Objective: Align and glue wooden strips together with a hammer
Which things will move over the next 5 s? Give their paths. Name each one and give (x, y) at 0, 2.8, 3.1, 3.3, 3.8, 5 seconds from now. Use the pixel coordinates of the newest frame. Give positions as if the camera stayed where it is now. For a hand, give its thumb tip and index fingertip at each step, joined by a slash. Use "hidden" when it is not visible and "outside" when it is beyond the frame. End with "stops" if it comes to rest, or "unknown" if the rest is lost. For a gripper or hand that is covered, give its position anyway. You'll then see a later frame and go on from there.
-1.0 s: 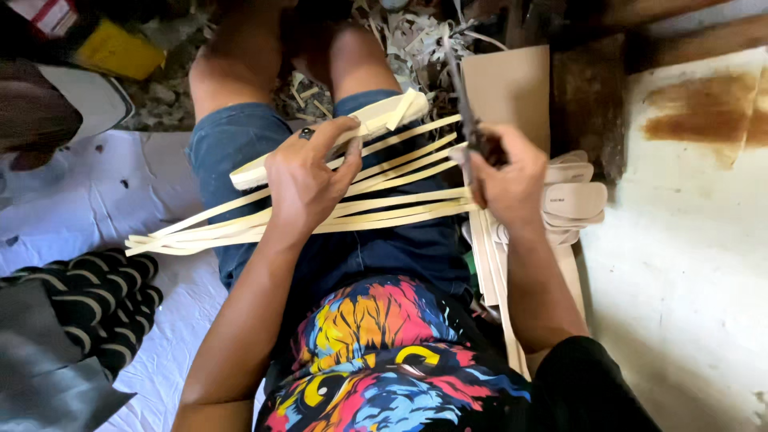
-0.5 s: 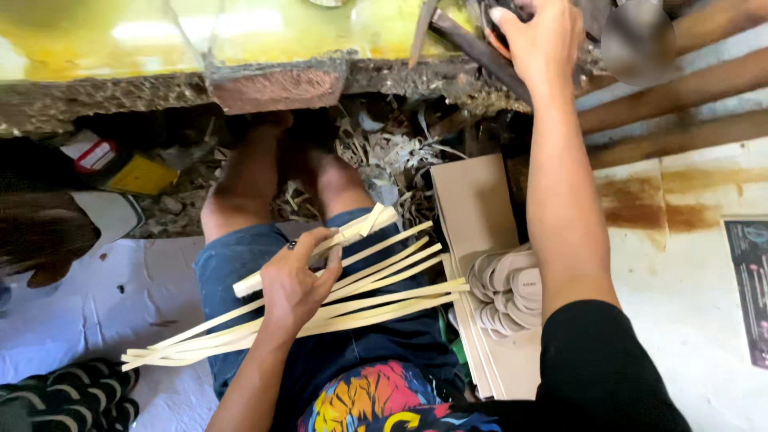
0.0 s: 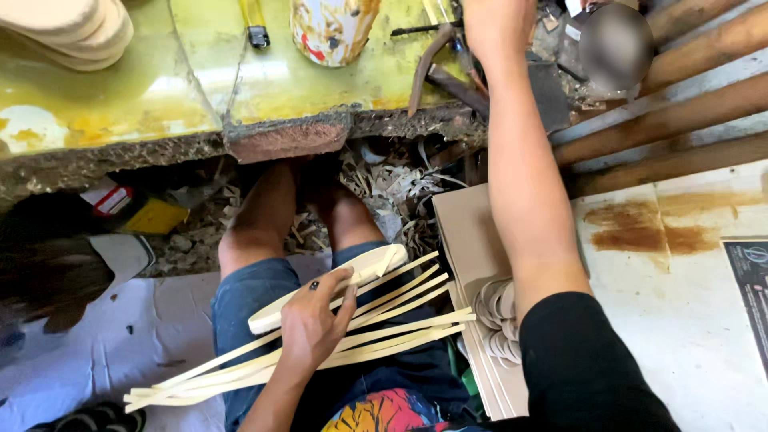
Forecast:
thin metal glue applicator: hidden hidden hidden outside (399, 290) (384, 286)

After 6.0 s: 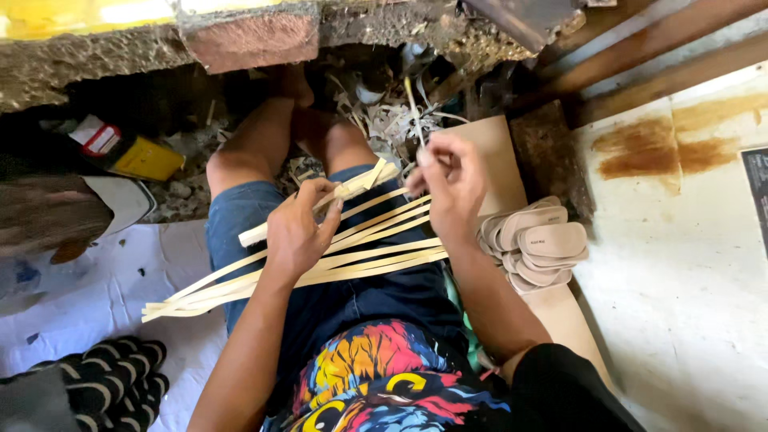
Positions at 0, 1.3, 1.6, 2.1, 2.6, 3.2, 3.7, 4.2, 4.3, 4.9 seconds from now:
cream sandal sole with edge strip: (320, 204) (305, 157) (292, 144) (292, 190) (298, 204) (297, 208) (296, 207) (309, 204) stops
left hand: (338, 202)/(331, 188) (301, 185)/(283, 166) (292, 183)/(263, 169) (263, 233)/(225, 204) (289, 216)/(280, 199) (289, 213)/(279, 205) (290, 211)/(279, 203) (301, 214)/(285, 206) stops
right hand: (421, 150)/(424, 139) (409, 146)/(394, 151) (349, 183)/(337, 157) (335, 187)/(312, 170) (298, 208)/(296, 213) (293, 207)/(294, 214) (289, 204)/(292, 206) (308, 211)/(305, 199) (307, 212)/(305, 199) (306, 209)/(307, 212)

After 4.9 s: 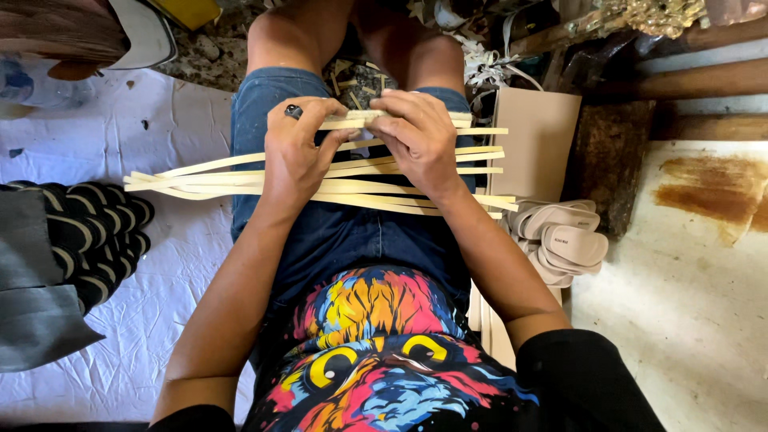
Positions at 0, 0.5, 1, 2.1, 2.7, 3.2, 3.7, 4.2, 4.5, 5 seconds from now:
cream sandal sole with edge strip: (368, 120) (370, 123) (373, 125) (374, 126) (374, 119) (372, 118) (374, 123) (372, 124) (373, 126) (387, 108)
left hand: (356, 126)/(344, 112) (357, 131)/(345, 115) (361, 132)/(352, 112) (356, 130)/(354, 115) (357, 125)/(352, 110) (357, 121)/(353, 109) (370, 139)/(353, 105) (362, 128)/(353, 120) stops
right hand: (369, 124)/(370, 128) (365, 123)/(371, 115) (380, 124)/(376, 118) (371, 135)/(375, 116) (368, 133)/(372, 108) (363, 108)/(368, 108) (432, 101)/(413, 90) (386, 127)/(390, 119) (431, 125)/(421, 112) (477, 85)/(472, 72)

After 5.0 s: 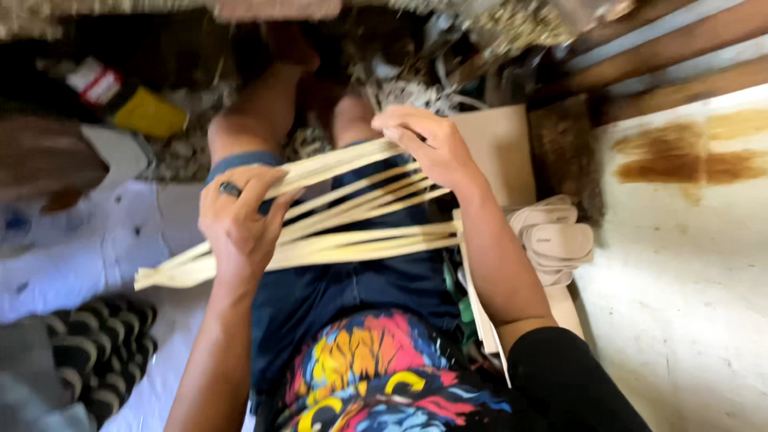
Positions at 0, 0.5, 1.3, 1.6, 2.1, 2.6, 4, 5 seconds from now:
cream sandal sole with edge strip: (319, 168) (310, 163) (315, 170) (314, 156) (315, 161) (310, 170) (301, 138) (276, 175)
cobbler's hammer: hidden hidden (350, 197) (347, 172) (376, 152) (450, 130) (426, 86) (367, 158)
left hand: (299, 188)/(285, 175) (290, 182)/(283, 167) (288, 187)/(279, 171) (285, 180)/(278, 166) (285, 184)/(276, 171) (282, 188)/(271, 175) (322, 151)/(312, 124) (293, 180)/(285, 157)
right hand: (390, 129)/(384, 120) outside (347, 200)/(358, 186) (350, 180)/(354, 176) (372, 175)/(389, 171) (430, 147)/(442, 150) (392, 129)/(404, 114) (362, 177)/(384, 179)

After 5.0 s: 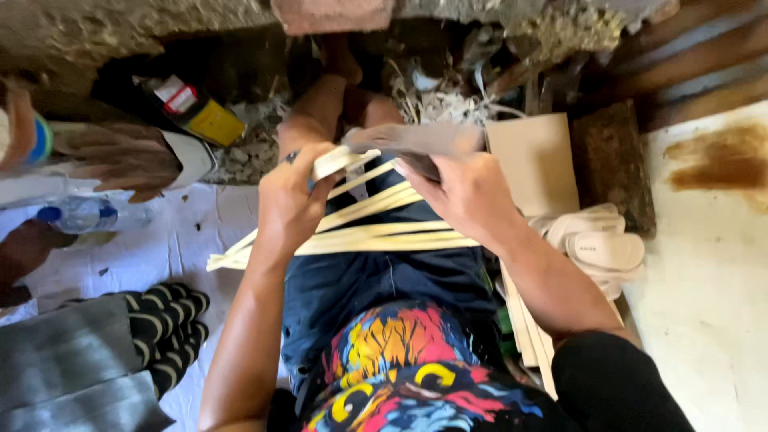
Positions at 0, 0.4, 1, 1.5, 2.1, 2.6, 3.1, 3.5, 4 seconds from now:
cream sandal sole with edge strip: (331, 162) (304, 170) (322, 154) (325, 170) (328, 167) (337, 151) (332, 158) (343, 138) (316, 151)
cobbler's hammer: (414, 145) (384, 129) (350, 178) (403, 124) (402, 104) (492, 134) (450, 111) (452, 79) (372, 176)
left hand: (345, 168)/(340, 146) (289, 191)/(271, 165) (299, 180)/(283, 164) (306, 188)/(293, 173) (296, 204)/(282, 166) (367, 162)/(355, 142) (366, 157)/(352, 146) (342, 157)/(329, 128) (316, 168)/(307, 151)
right hand: (408, 162)/(429, 164) (375, 169)/(386, 139) (335, 197)/(334, 176) (389, 147)/(409, 148) (395, 142)/(402, 107) (447, 155)/(460, 140) (437, 127)/(439, 131) (400, 132)/(426, 99) (361, 175)/(368, 160)

